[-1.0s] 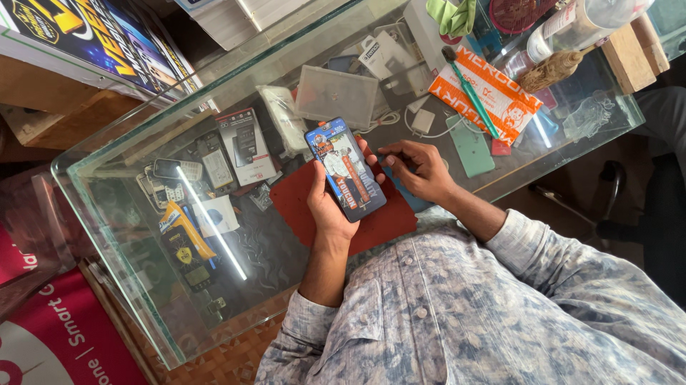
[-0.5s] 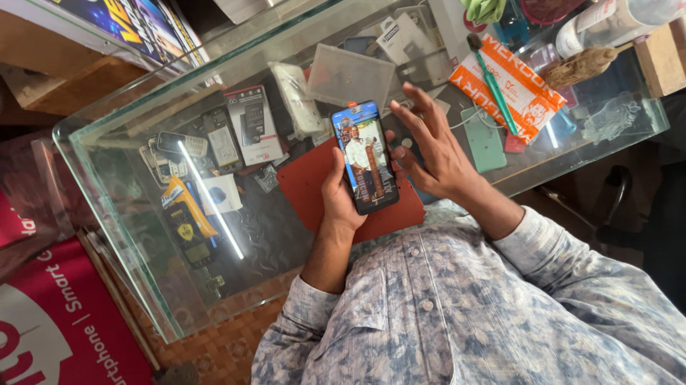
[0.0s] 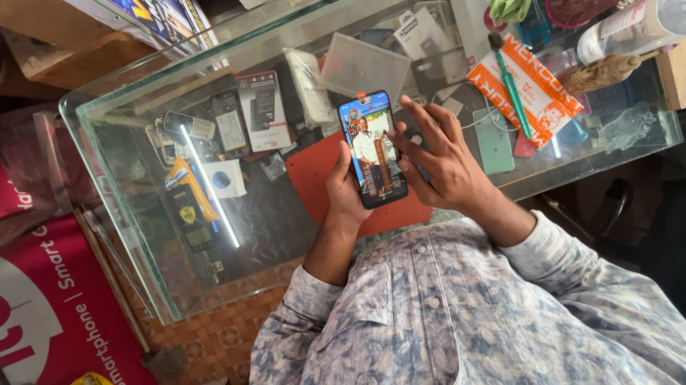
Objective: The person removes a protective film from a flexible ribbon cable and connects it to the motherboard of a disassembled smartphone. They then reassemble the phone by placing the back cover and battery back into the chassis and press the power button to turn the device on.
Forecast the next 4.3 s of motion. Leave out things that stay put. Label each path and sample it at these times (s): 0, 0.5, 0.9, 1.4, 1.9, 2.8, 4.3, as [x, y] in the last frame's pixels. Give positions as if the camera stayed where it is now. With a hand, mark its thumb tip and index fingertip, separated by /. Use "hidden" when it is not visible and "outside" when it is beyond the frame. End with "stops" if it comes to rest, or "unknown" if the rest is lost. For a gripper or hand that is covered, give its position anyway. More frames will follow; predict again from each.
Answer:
smartphone with printed screen film: [373, 150] [376, 149] [380, 150] [377, 148] [383, 156] [396, 165] [392, 160]
left hand: [338, 143]/[377, 128] [343, 144]/[382, 126] [344, 145]/[388, 133] [341, 144]/[382, 130] [347, 141]/[398, 134] [360, 140]/[414, 143] [361, 134]/[413, 138]
right hand: [404, 162]/[392, 136] [408, 155]/[402, 107] [413, 151]/[403, 129] [407, 162]/[390, 133] [419, 175]/[396, 158] [435, 160]/[418, 152] [419, 201]/[400, 190]

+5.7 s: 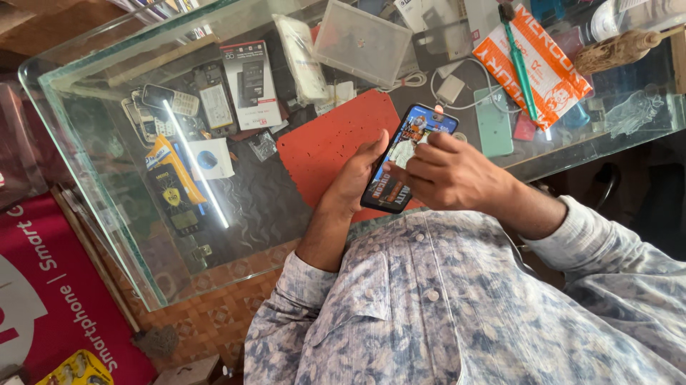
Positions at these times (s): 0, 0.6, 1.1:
smartphone with printed screen film: [408, 158] [386, 132] [383, 133]
left hand: [380, 127]/[415, 141] [359, 125]/[387, 109] [391, 147]/[370, 90]
right hand: [420, 174]/[392, 160] [403, 157]/[405, 130] [391, 164]/[393, 140]

